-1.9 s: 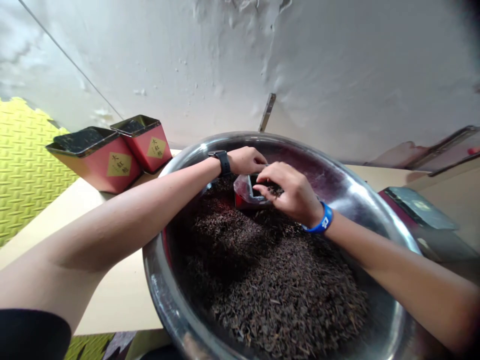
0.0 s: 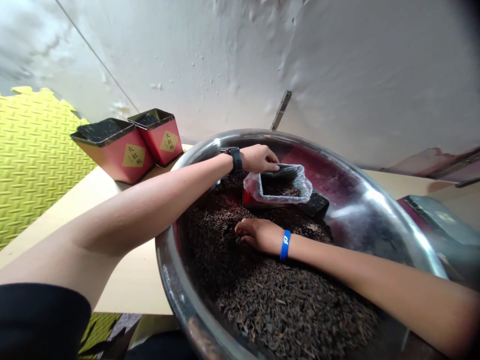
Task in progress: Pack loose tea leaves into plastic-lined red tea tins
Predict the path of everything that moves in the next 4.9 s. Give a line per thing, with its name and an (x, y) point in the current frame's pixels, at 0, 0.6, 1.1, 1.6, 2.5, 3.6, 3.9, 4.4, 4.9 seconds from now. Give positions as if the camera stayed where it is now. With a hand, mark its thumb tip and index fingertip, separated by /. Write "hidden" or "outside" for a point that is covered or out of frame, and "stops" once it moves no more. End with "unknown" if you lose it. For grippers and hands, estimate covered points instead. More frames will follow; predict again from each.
right hand: (246, 239)/(237, 234) (245, 236)/(241, 237) (247, 227)/(242, 231) (284, 178)/(281, 182) (288, 174)/(283, 177) (288, 182)/(276, 182) (297, 181)/(274, 172) (286, 176)/(283, 175) (240, 269)/(227, 217)

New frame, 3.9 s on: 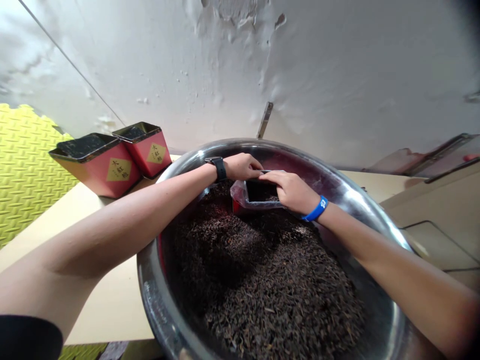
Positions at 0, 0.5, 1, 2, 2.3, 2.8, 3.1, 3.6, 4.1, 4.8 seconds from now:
left hand: (262, 175)/(261, 175) (263, 175)/(263, 175) (260, 174)/(262, 174) (256, 172)/(257, 172) (256, 172)/(257, 172) (255, 172)/(257, 173) (255, 173)/(257, 173) (258, 167)/(253, 174) (257, 163)/(253, 171) (257, 167)/(248, 174)
right hand: (279, 187)/(258, 180) (267, 183)/(265, 182) (227, 279)/(214, 226) (210, 275)/(209, 264) (214, 251)/(218, 244) (183, 245)/(192, 236) (204, 313)/(210, 275) (235, 203)/(239, 198) (259, 186)/(262, 195) (256, 304)/(238, 261)

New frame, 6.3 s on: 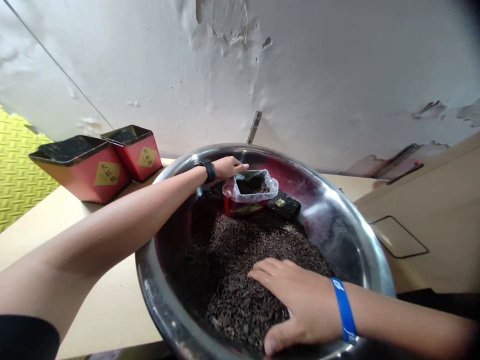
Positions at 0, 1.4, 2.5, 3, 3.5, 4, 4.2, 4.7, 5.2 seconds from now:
right hand: (272, 357)/(248, 277) (252, 175)/(251, 181) (257, 272)/(252, 251) (249, 157)/(249, 159) (262, 185)/(252, 186) (254, 299)/(238, 245) (238, 329)/(228, 269) (248, 183)/(246, 177) (271, 179)/(253, 180)

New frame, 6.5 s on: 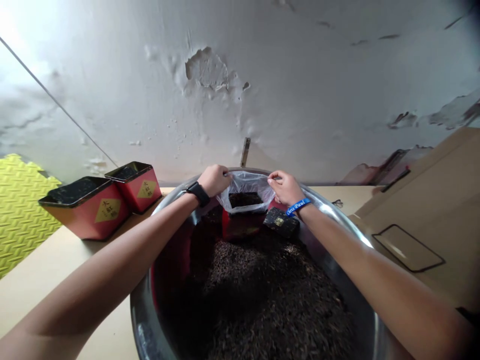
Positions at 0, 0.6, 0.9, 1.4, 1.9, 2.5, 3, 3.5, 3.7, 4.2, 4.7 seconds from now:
clear plastic liner bag: (246, 193) (246, 193) (242, 189) (245, 186) (238, 187) (231, 191) (230, 190) (249, 191) (250, 190) (254, 189) (254, 193)
left hand: (234, 179)/(229, 184) (238, 173)/(234, 179) (234, 170)/(232, 174) (232, 170)/(232, 170) (231, 168)/(231, 175) (231, 167)/(229, 178) (235, 172)/(238, 175) (249, 212)/(255, 189) unknown
right hand: (267, 182)/(267, 183) (270, 183)/(265, 171) (254, 196)/(249, 186) (215, 357)/(204, 316) (207, 237)/(207, 240) (234, 187)/(239, 186) (244, 172)/(247, 169) (258, 201)/(255, 200) (256, 198)/(247, 199) (246, 205)/(247, 193) (250, 201)/(246, 203)

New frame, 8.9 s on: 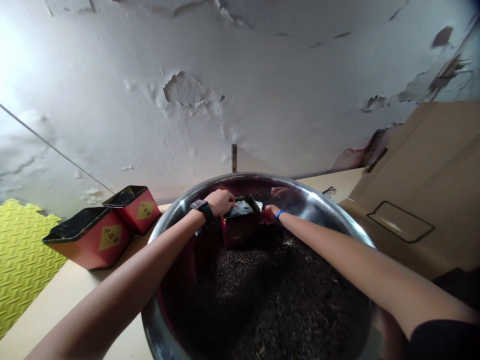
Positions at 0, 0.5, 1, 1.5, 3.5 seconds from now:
black tin lid with gold emblem: (266, 196) (270, 183) (241, 197) (236, 204) (341, 190)
left hand: (236, 205)/(234, 206) (229, 202)/(234, 204) (217, 190)/(221, 189) (230, 193)/(233, 197) (227, 233)/(222, 226)
right hand: (256, 211)/(257, 211) (280, 179)/(276, 181) (253, 193)/(257, 202) (249, 199)/(241, 188) (275, 187)/(274, 185)

